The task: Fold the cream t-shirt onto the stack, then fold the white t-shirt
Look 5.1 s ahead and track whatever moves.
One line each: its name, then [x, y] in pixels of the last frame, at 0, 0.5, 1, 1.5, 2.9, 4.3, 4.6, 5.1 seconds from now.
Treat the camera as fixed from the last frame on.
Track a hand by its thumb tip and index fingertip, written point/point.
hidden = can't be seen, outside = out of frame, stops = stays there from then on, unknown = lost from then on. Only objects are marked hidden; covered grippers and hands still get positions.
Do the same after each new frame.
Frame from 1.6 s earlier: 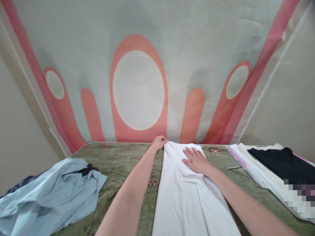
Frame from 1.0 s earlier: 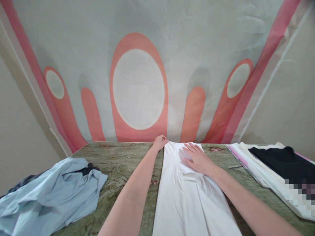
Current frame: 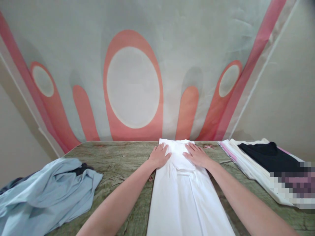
white t-shirt with cartoon print: [184, 187] [184, 187] [185, 189] [186, 194] [188, 196] [186, 192] stops
left hand: [171, 154]/[168, 146] [176, 156]/[176, 149] [187, 170]/[187, 160] [186, 172]/[189, 168] [178, 185]/[178, 167] [177, 185]/[180, 171] [178, 185]/[181, 172] [180, 167]/[182, 159]
right hand: [185, 153]/[185, 145] [192, 147]/[193, 142] [191, 147]/[194, 140] [187, 153]/[187, 145] [197, 166]/[188, 164] [192, 146]/[193, 146] [191, 145]/[193, 144] [200, 165]/[198, 165]

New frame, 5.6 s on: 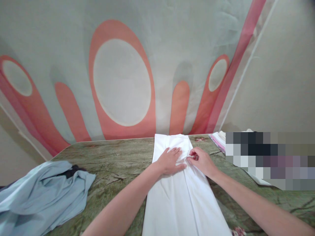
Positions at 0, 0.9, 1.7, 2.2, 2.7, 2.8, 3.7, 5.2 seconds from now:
white t-shirt with cartoon print: [179, 184] [180, 183] [180, 184] [180, 185] [181, 185] [181, 185] [186, 215] [195, 205]
right hand: [189, 158]/[190, 157] [190, 157]/[185, 153] [188, 160]/[187, 161] [190, 163]/[184, 157] [188, 170]/[182, 155] [188, 171]/[183, 157] [199, 199]/[192, 175] [199, 218]/[189, 186]

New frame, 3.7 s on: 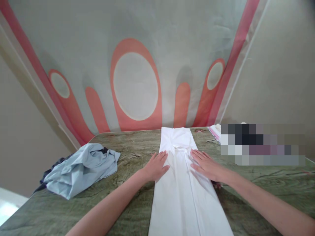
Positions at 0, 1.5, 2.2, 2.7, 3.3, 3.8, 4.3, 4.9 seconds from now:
white t-shirt with cartoon print: [183, 175] [190, 171] [187, 172] [187, 171] [185, 166] [184, 166] [184, 166] [181, 161]
left hand: [169, 167]/[170, 156] [180, 145]/[181, 146] [186, 153]/[187, 146] [185, 159]/[188, 156] [188, 166]/[188, 154] [177, 159]/[170, 149] [175, 160]/[172, 156] [169, 139]/[169, 134]
right hand: [192, 166]/[189, 153] [191, 175]/[186, 159] [198, 220]/[183, 186] [192, 156]/[190, 147] [192, 159]/[189, 148] [192, 163]/[191, 153] [183, 151]/[183, 151] [165, 148]/[166, 140]

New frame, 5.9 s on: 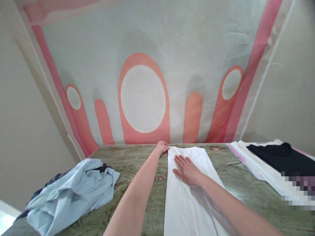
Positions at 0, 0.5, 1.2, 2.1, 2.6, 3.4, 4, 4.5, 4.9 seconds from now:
white t-shirt with cartoon print: [194, 191] [196, 193] [197, 192] [198, 190] [197, 188] [197, 191] [199, 193] [202, 200] [203, 206]
left hand: [170, 148]/[168, 145] [170, 148]/[172, 145] [183, 160]/[186, 156] [186, 163]/[183, 152] [186, 163]/[183, 153] [191, 160]/[186, 151] [190, 161]/[186, 151] [188, 169]/[186, 159] [188, 195]/[190, 178]
right hand: [174, 170]/[174, 158] [174, 169]/[174, 159] [192, 156]/[195, 148] [194, 149]/[195, 148] [193, 153]/[195, 153] [199, 149]/[198, 148] [187, 155]/[185, 149] [197, 163]/[194, 154] [211, 192]/[199, 178]

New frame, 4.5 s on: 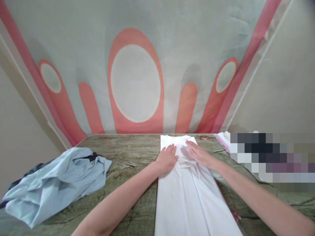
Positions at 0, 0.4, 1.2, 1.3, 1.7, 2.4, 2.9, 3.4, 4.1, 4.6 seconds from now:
white t-shirt with cartoon print: [190, 182] [191, 187] [192, 201] [191, 198] [190, 188] [183, 150] [183, 155] [184, 155] [183, 155] [186, 155]
left hand: [179, 156]/[177, 147] [178, 178]/[180, 164] outside unknown
right hand: [188, 151]/[185, 143] [198, 175]/[189, 163] outside outside outside [196, 145]/[194, 145] [197, 150]/[195, 147] [197, 150]/[198, 145] [207, 171]/[206, 159] [207, 185]/[201, 172]

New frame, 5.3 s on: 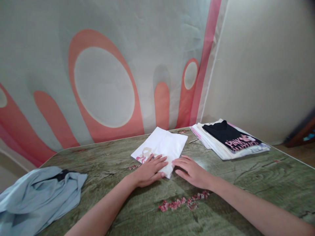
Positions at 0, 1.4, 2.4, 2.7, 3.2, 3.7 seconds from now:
white t-shirt with cartoon print: [160, 150] [155, 147] [174, 157] [175, 158] [172, 161] [169, 159]
left hand: [165, 175]/[170, 164] [160, 167]/[162, 157] [181, 199]/[186, 189] [151, 160]/[154, 153] [144, 154]/[141, 145] [142, 154]/[140, 148]
right hand: [178, 172]/[171, 165] [185, 148]/[176, 144] [189, 143]/[188, 139] [179, 150]/[178, 144] [174, 155]/[169, 145] [168, 148]/[165, 140]

